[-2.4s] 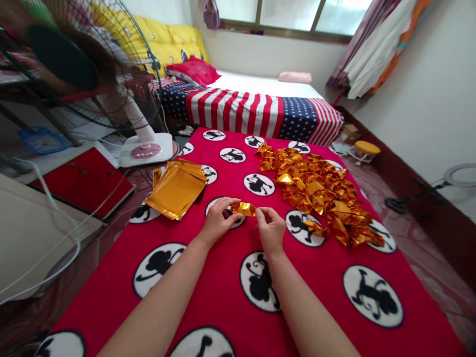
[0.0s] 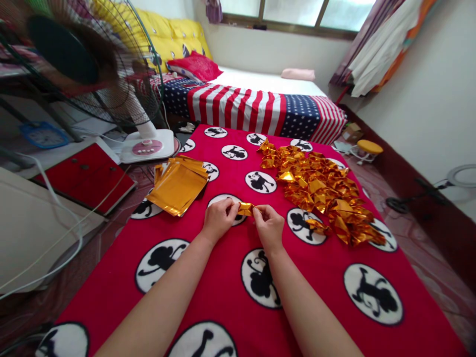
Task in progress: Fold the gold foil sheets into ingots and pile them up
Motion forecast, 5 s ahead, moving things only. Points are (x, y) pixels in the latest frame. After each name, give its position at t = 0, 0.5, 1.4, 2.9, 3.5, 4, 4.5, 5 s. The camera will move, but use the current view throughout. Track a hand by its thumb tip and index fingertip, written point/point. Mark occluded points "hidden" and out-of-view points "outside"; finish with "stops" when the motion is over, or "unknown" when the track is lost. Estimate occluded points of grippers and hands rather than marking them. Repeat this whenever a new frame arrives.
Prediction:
gold foil sheet with white back: (178, 186) (178, 186) (178, 186) (178, 186) (180, 175) (181, 181) (212, 194) (253, 211)
left hand: (239, 204)/(236, 212) (239, 205)/(236, 213) (238, 202)/(235, 209) (256, 167)/(255, 169) (200, 190)/(197, 183) (180, 197)/(178, 188) unknown
right hand: (254, 209)/(253, 210) (255, 209)/(254, 211) (260, 204)/(257, 205) (269, 199)/(267, 196) (266, 202)/(263, 201) (264, 203)/(261, 202) (262, 203)/(259, 203) (264, 205)/(269, 194)

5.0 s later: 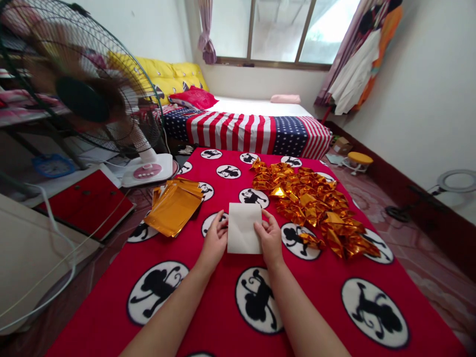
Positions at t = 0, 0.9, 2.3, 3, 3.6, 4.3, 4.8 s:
gold foil sheet with white back: (245, 228) (242, 239) (235, 237) stops
left hand: (234, 229)/(228, 212) (232, 240)/(233, 241) (224, 230)/(225, 232) (224, 230)/(224, 234) (224, 229)/(223, 235) (223, 229)/(223, 233) (223, 231)/(220, 225)
right hand: (256, 222)/(261, 210) (247, 244)/(242, 245) (247, 228)/(247, 236) (247, 229)/(247, 237) (247, 229)/(246, 236) (248, 230)/(245, 236) (248, 232)/(248, 228)

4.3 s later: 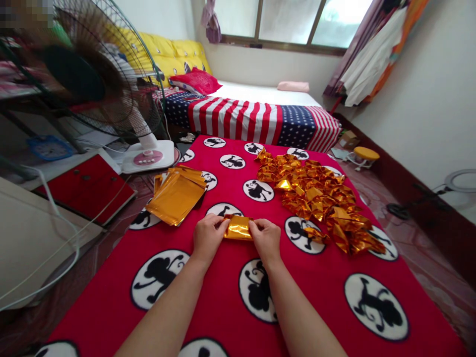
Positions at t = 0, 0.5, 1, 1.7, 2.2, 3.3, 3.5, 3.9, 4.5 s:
left hand: (227, 220)/(227, 224) (227, 222)/(223, 216) (232, 229)/(230, 222) (226, 237)/(230, 223) (223, 227)/(225, 226) (270, 255)/(270, 224) (262, 253)/(262, 221) (237, 239)/(239, 218) (232, 236)/(236, 218)
right hand: (252, 221)/(249, 228) (251, 224)/(252, 220) (240, 228)/(245, 225) (256, 239)/(252, 227) (191, 253)/(219, 217) unknown

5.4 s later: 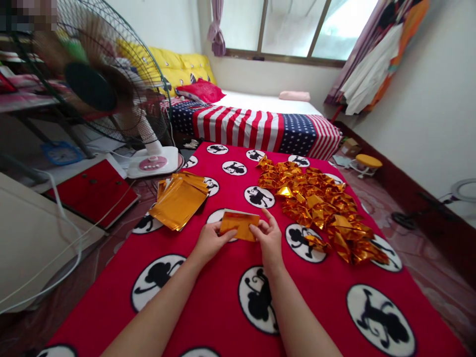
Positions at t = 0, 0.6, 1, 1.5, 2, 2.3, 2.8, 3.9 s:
gold foil sheet with white back: (240, 225) (250, 214) (250, 215) (256, 214) (255, 214) (249, 215) (244, 211) (253, 214)
left hand: (237, 231)/(233, 223) (249, 223)/(245, 226) (249, 227)/(248, 226) (242, 225)/(243, 228) (248, 224)/(247, 225) (246, 222)/(243, 228) (239, 219)/(237, 227) (237, 219)/(236, 222)
right hand: (252, 224)/(263, 208) (253, 223)/(255, 232) (252, 223)/(255, 232) (257, 223)/(259, 233) (256, 223)/(258, 233) (251, 226)/(254, 235) (259, 225)/(260, 233) (262, 227)/(259, 235)

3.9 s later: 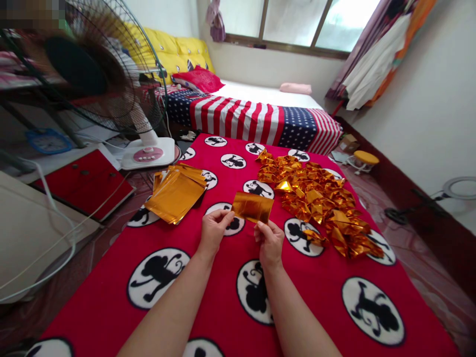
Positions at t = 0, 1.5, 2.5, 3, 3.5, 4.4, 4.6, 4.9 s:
gold foil sheet with white back: (252, 208) (245, 213) (242, 217) (242, 215) (241, 219) stops
left hand: (235, 213)/(234, 217) (239, 218)/(240, 215) (224, 230)/(240, 219) (233, 230)/(235, 229) (232, 229)/(231, 230) (227, 224)/(225, 229) stops
right hand: (260, 222)/(257, 229) (257, 223)/(265, 213) (256, 233)/(250, 230) (252, 231)/(247, 231) (255, 231)/(251, 237) (258, 231)/(258, 235) stops

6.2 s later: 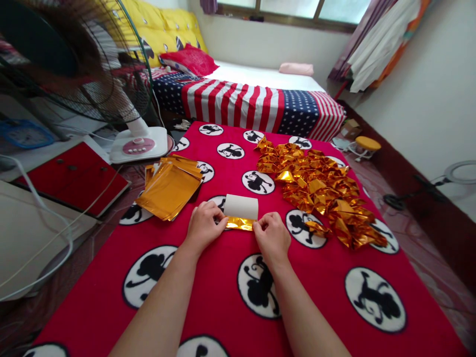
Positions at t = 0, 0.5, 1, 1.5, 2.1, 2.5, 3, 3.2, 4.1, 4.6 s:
left hand: (225, 218)/(222, 223) (224, 218)/(222, 220) (224, 218)/(226, 215) (225, 219)/(224, 216) (224, 215)/(223, 216) (225, 214)/(230, 217) stops
right hand: (259, 223)/(259, 229) (259, 222)/(260, 223) (258, 223)/(253, 221) (259, 222)/(259, 218) (259, 222)/(257, 219) (257, 222)/(253, 221) (249, 226)/(253, 222) (256, 228)/(253, 222) (220, 250)/(239, 218) (236, 252)/(251, 221)

